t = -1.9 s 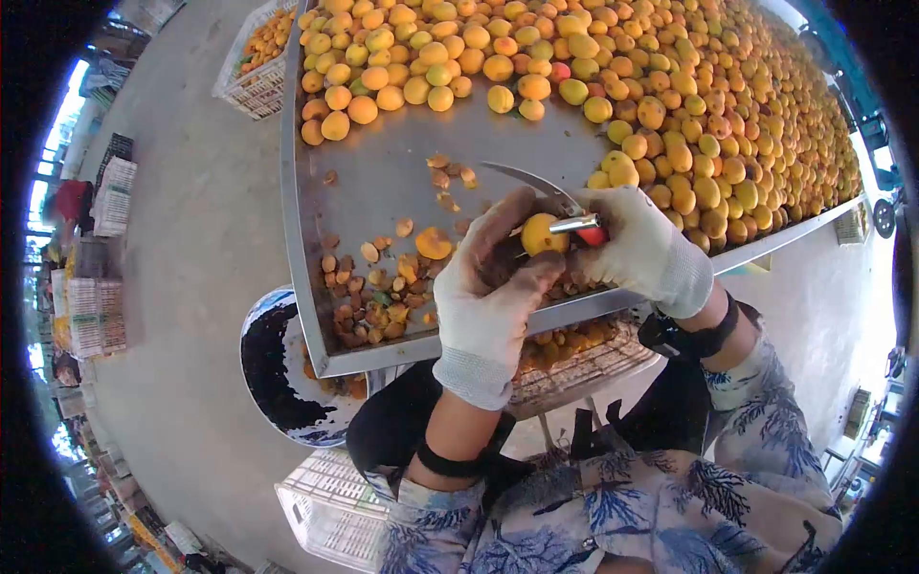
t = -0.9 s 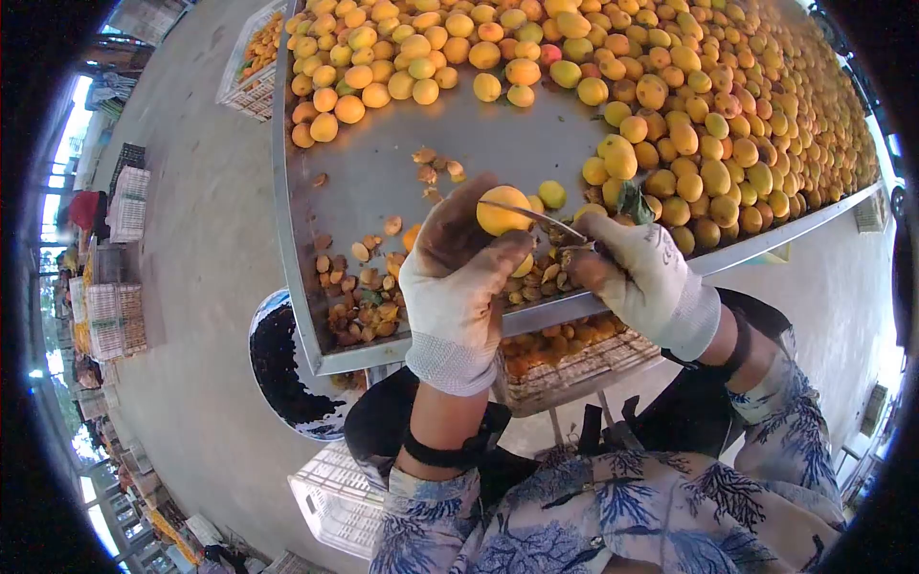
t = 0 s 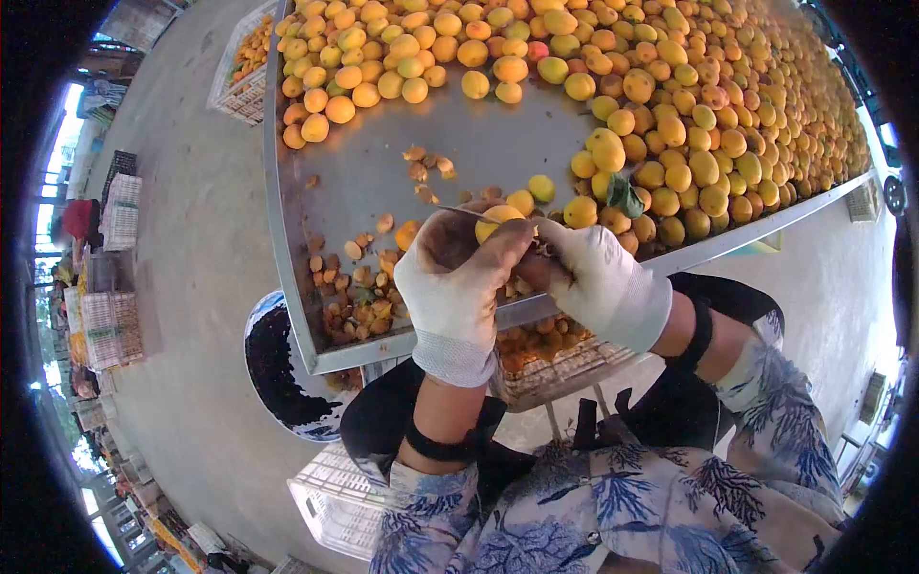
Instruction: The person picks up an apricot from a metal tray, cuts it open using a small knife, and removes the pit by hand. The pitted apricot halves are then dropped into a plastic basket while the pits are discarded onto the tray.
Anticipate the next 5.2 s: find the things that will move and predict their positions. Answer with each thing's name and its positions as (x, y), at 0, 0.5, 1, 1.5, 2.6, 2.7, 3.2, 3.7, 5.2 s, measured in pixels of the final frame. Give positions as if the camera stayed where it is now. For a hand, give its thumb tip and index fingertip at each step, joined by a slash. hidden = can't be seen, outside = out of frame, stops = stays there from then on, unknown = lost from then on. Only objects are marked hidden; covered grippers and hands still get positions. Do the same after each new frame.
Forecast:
curved knife with red handle: (528, 238) (569, 228) (563, 172) (559, 213) (575, 196) (572, 200) (575, 226) (609, 250) (567, 234)
orange apricot: (500, 225) (467, 224) (530, 227) hidden (557, 256) (552, 260) (532, 276) (583, 311) hidden
large yellow apricot: (580, 212) (580, 212) (580, 212) (580, 212) (580, 212) (580, 212) (580, 212) (580, 212) (506, 222)
left hand: (520, 232)/(496, 208) (462, 231)/(473, 211) (530, 262)/(525, 223) (549, 268)/(530, 226) (534, 249)/(536, 222) (523, 252)/(527, 227) (490, 229)/(468, 199) (515, 251)/(512, 211) (516, 257)/(485, 203)
right hand: (527, 264)/(527, 242) (543, 252)/(533, 247) (542, 213)/(542, 215) (550, 250)/(551, 230) (556, 231)/(558, 241) (551, 230)/(554, 241) (567, 268)/(566, 266) (610, 289)/(605, 282) (563, 258)/(574, 232)

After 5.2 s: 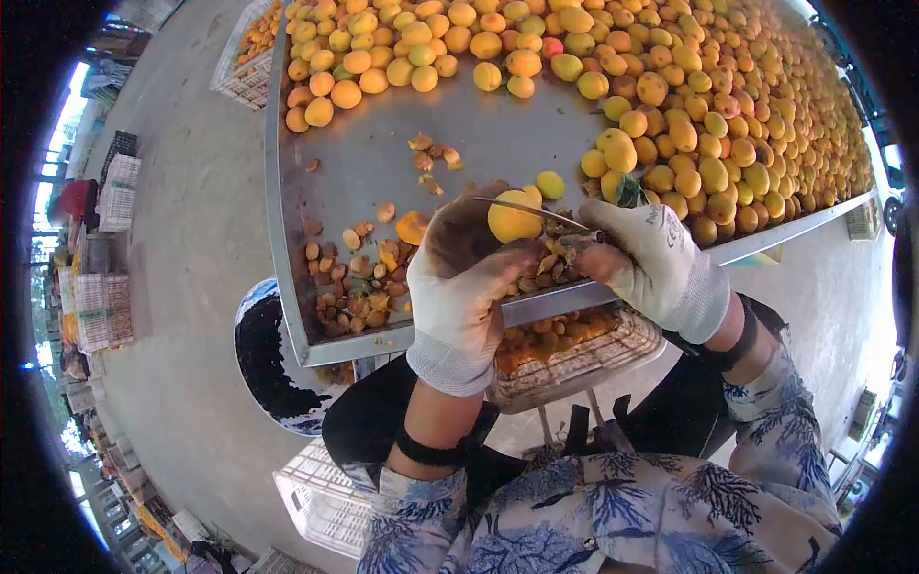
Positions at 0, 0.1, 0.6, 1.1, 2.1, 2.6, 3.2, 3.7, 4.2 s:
curved knife with red handle: (582, 231) (583, 230) (576, 239) (553, 248) (569, 254) (563, 258) (518, 279) (500, 258) (542, 249)
large yellow apricot: (514, 217) (517, 217) (523, 228) (504, 237) (508, 231) (496, 245) (475, 256) (461, 249) (496, 240)
left hand: (528, 252)/(497, 194) (532, 253)/(500, 195) (528, 256)/(509, 215) (519, 263)/(493, 219) (534, 267)/(470, 165) (531, 273)/(452, 164) (518, 250)/(449, 191) (500, 234)/(457, 188) (508, 260)/(481, 205)
right hand: (577, 256)/(588, 230) (578, 259)/(589, 230) (571, 268)/(580, 245) (546, 287)/(545, 259) (557, 286)/(565, 243) (562, 286)/(571, 250) (515, 296)/(517, 262) (497, 302)/(490, 296) (532, 282)/(538, 240)

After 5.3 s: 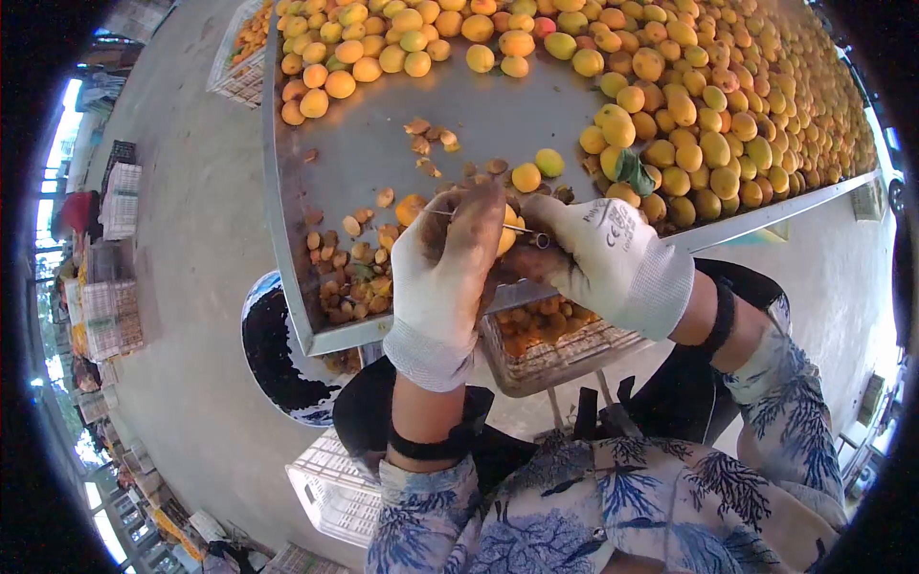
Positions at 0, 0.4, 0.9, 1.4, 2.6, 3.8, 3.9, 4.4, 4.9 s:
curved knife with red handle: (530, 232) (526, 205) (560, 165) (624, 193) (676, 96) (732, 104) (726, 131) (695, 232) (680, 135)
large yellow apricot: (501, 230) (498, 212) (527, 224) (533, 239) (557, 263) (517, 169) (513, 169) (492, 169) (494, 183)
left hand: (495, 215)/(492, 195) (497, 264)/(489, 214) (535, 246)/(536, 195) (545, 247)/(537, 187) (515, 193)/(535, 183) (523, 185)/(495, 141) (523, 185)/(491, 140) (508, 192)/(462, 143) (502, 204)/(474, 161)
right hand: (516, 267)/(527, 224) (520, 223)/(508, 241) (543, 204)/(537, 175) (596, 247)/(587, 212) (655, 75)/(635, 161) (675, 61)/(611, 87) (652, 95)/(600, 102) (570, 192)/(574, 155) (587, 128)/(576, 144)

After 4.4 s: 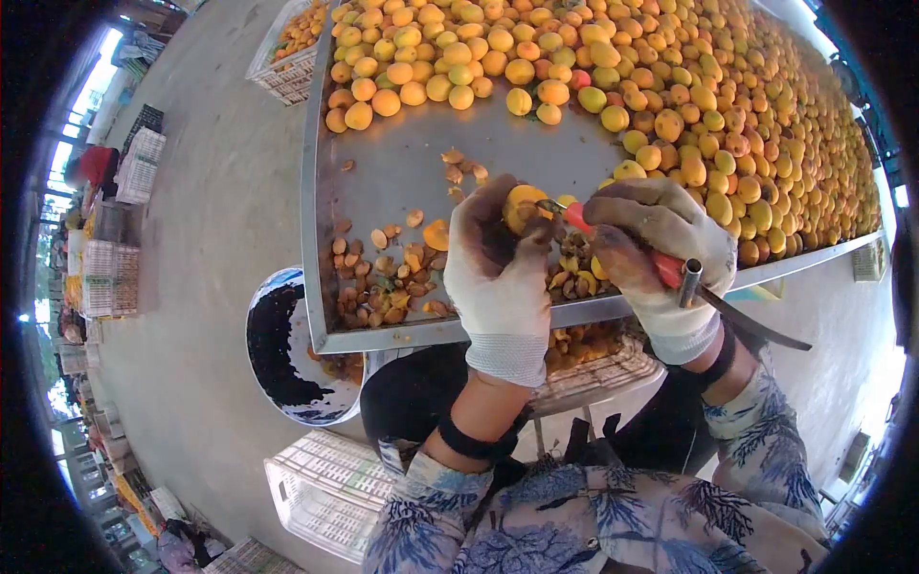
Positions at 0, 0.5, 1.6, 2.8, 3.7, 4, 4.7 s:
curved knife with red handle: (686, 280) (685, 200) (646, 220) (541, 214) (640, 229) (655, 218) (618, 225)
large yellow apricot: (527, 210) (526, 221) (554, 244) hidden hidden hidden hidden
small yellow-orange apricot: (600, 267) (600, 267) (600, 267) (600, 267) (600, 267) (600, 267) (603, 244)
left hand: (537, 231)/(505, 184) (530, 241)/(512, 200) (541, 221)/(549, 206) (589, 356)/(601, 331) (559, 262)/(535, 196) (554, 255)/(538, 199) (525, 281)/(527, 241)
right hand: (591, 239)/(600, 209) (611, 188)/(600, 199) (619, 192)/(599, 208) (558, 225)/(554, 207) (640, 237)/(633, 228) (655, 242)/(657, 213) (611, 259)/(626, 229)

